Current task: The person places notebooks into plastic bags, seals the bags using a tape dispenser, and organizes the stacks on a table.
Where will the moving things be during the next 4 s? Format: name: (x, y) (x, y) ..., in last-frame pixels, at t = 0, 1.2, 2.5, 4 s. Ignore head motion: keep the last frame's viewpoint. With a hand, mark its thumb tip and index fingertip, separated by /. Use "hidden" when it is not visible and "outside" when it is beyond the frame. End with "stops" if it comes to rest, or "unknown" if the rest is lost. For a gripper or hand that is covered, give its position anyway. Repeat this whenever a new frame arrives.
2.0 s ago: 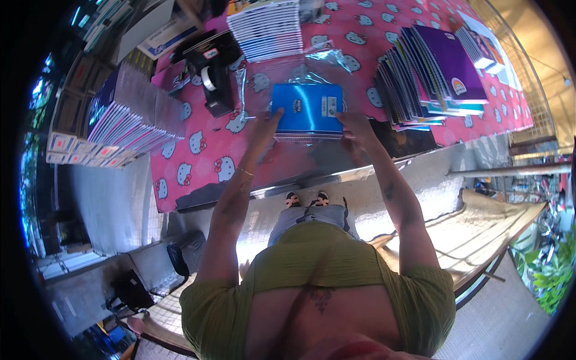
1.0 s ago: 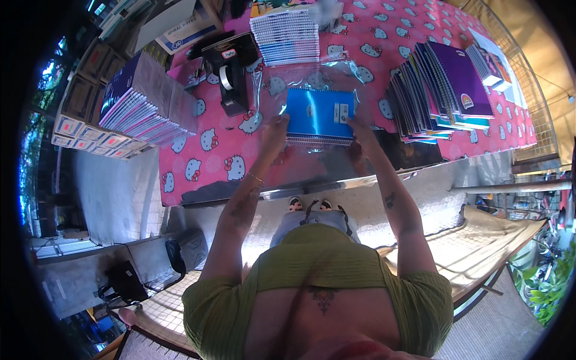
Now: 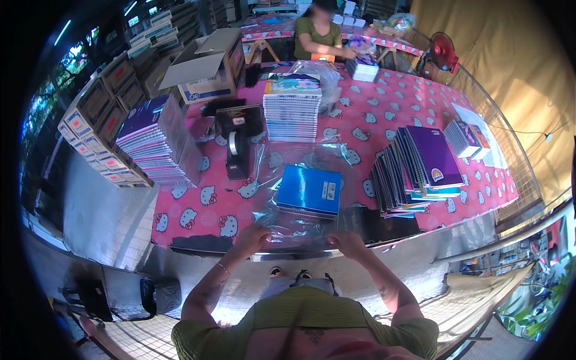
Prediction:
clear plastic wrapping sheet: (301, 200) (291, 174) (311, 154) (310, 185)
left hand: (269, 236)/(268, 233) (270, 185)/(271, 182) (314, 161)/(316, 147) (308, 188)/(312, 180)
right hand: (329, 242)/(329, 238) (353, 202)/(357, 195) (294, 226)/(296, 204) (290, 222)/(295, 200)

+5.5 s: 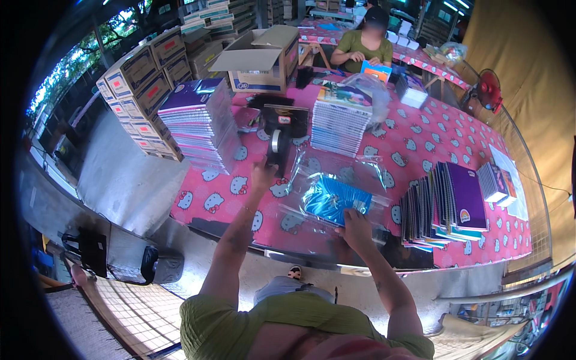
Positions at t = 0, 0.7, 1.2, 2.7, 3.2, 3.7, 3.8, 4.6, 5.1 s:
stack of spiral notebooks with blue and purple covers: (337, 202) (340, 204) (336, 204) (337, 191) (330, 187) (325, 185) (323, 184) (335, 189) (337, 194)
clear plastic wrapping sheet: (335, 202) (337, 205) (336, 204) (337, 187) (327, 183) (319, 180) (316, 179) (336, 182) (341, 185)
left hand: (274, 165)/(269, 162) (275, 170)/(271, 171) (336, 207)/(326, 205) (304, 191)/(299, 162) (270, 156)/(269, 154) (290, 163)/(293, 159) (293, 157)/(297, 153) (336, 163)/(339, 160) (347, 177)/(356, 155)
right hand: (336, 231)/(345, 213) (339, 230)/(348, 210) (332, 233)/(342, 218) (348, 200)/(370, 166) (333, 184)/(340, 154) (321, 179)/(326, 165) (318, 169)/(324, 151) (358, 191)/(371, 172) (345, 207)/(342, 185)

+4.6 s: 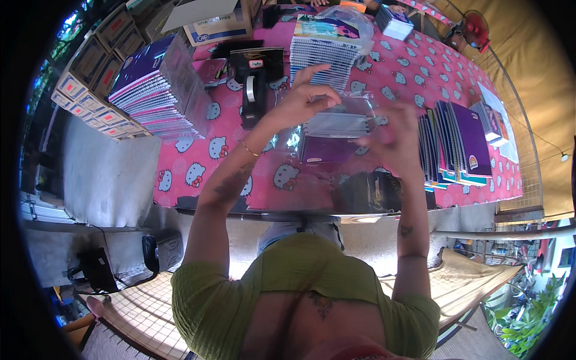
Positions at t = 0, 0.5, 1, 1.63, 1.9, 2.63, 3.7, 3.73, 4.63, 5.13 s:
stack of spiral notebooks with blue and purple covers: (333, 137) (336, 142) (336, 136) (337, 144) (337, 142) (330, 137) (327, 137) (328, 137) (336, 145) (329, 148)
clear plastic wrapping sheet: (333, 128) (338, 130) (336, 127) (334, 132) (333, 130) (329, 131) (327, 131) (328, 130) (336, 136) (323, 141)
left hand: (331, 106)/(335, 102) (343, 120)/(352, 95) (322, 104)/(322, 84) (318, 133)/(318, 122) (324, 128)/(321, 104) (246, 110)/(245, 112) (320, 114)/(321, 113) (325, 113)/(324, 109) (316, 144)/(308, 115) (247, 107)/(247, 110)
right hand: (363, 138)/(376, 115) (345, 155)/(340, 130) (341, 102)/(331, 93) (342, 138)/(345, 128) (338, 130)/(344, 114) (340, 117)/(339, 109) (339, 116)/(338, 102) (342, 117)/(341, 102) (349, 151)/(354, 129) (323, 133)/(332, 113)

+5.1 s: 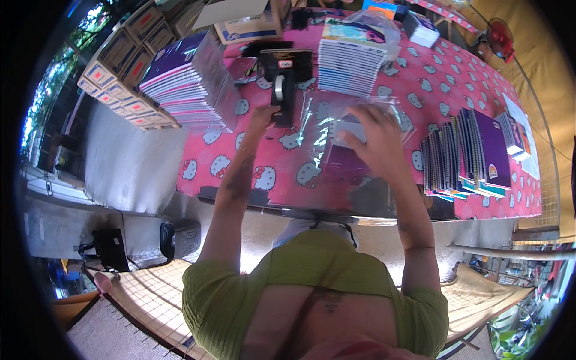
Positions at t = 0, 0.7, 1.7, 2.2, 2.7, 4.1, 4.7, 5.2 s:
stack of spiral notebooks with blue and purple covers: (349, 147) (341, 149) (354, 149) (364, 148) (360, 155) (353, 156) (355, 147) (355, 146)
clear plastic wrapping sheet: (344, 139) (332, 142) (350, 139) (367, 140) (364, 146) (357, 145) (355, 139) (355, 140)
left hand: (274, 107)/(274, 109) (276, 120)/(277, 124) (327, 99)/(339, 92) (362, 116)/(362, 114) (375, 126)/(376, 106) (353, 143)/(351, 128) (292, 97)/(287, 97) (269, 123)/(269, 122)
right hand: (345, 133)/(353, 113) (333, 132)/(339, 113) (361, 149)/(361, 132) (381, 164)/(390, 140) (367, 162)/(367, 137) (370, 146)/(370, 134) (372, 129)/(371, 121) (370, 126)/(367, 119)

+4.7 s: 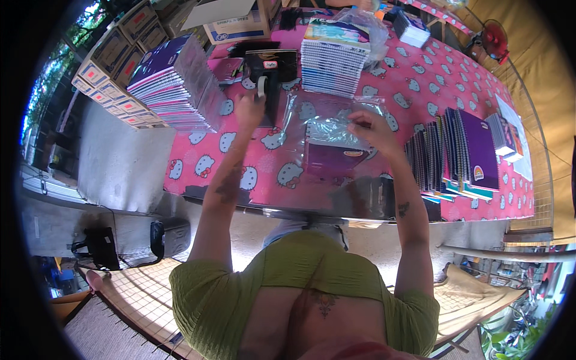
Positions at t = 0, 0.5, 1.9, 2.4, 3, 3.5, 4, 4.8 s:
stack of spiral notebooks with blue and purple covers: (335, 147) (337, 146) (158, 41) (158, 44) stops
clear plastic wrapping sheet: (335, 139) (336, 140) (158, 41) (158, 44) stops
stack of spiral notebooks with blue and purple covers: (475, 151) (475, 151) (475, 151) (475, 151) (473, 153) (479, 150) (418, 133) (227, 153)
left hand: (278, 96)/(273, 96) (254, 122)/(255, 121) (153, 45)/(133, 57) (141, 53)/(138, 51) (444, 162)/(472, 146) (444, 155)/(472, 139) (379, 146)/(388, 124) (222, 169)/(203, 147)
right hand: (354, 129)/(354, 121) (352, 126)/(351, 119) (366, 301)/(262, 236) (427, 336)/(340, 357) (489, 159)/(487, 157) (494, 146)/(485, 147) (489, 115)/(452, 83) (236, 162)/(246, 123)

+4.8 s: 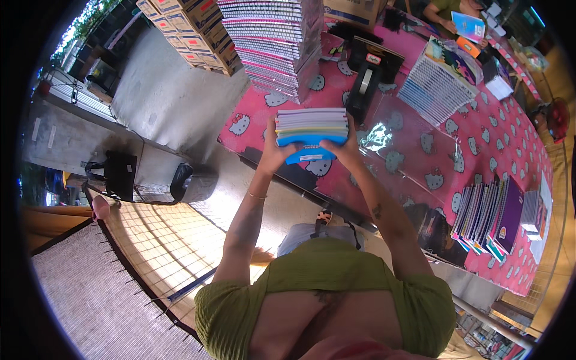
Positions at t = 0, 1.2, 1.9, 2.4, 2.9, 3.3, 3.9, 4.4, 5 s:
stack of spiral notebooks with blue and purple covers: (311, 134) (315, 137) (406, 173) (411, 174) (411, 174) (411, 174) (411, 174) (410, 169) (408, 175)
clear plastic wrapping sheet: (400, 153) (400, 153) (400, 153) (400, 153) (384, 174) (383, 175) (386, 169) (397, 155) (395, 161)
left hand: (298, 148)/(283, 116) (310, 146)/(303, 102) (391, 160)/(380, 154) (404, 164)/(381, 158) (352, 202)/(353, 198) (352, 204)/(353, 200) (351, 195)/(351, 192) (365, 130)/(358, 130) (418, 132)/(417, 128)
right hand: (318, 147)/(338, 110) (315, 146)/(329, 113) (424, 188)/(417, 185) (429, 187)/(421, 190) (401, 227)/(401, 225) (402, 228)/(401, 225) (408, 224)/(411, 220) (387, 198)/(401, 181) (383, 199)/(396, 182)

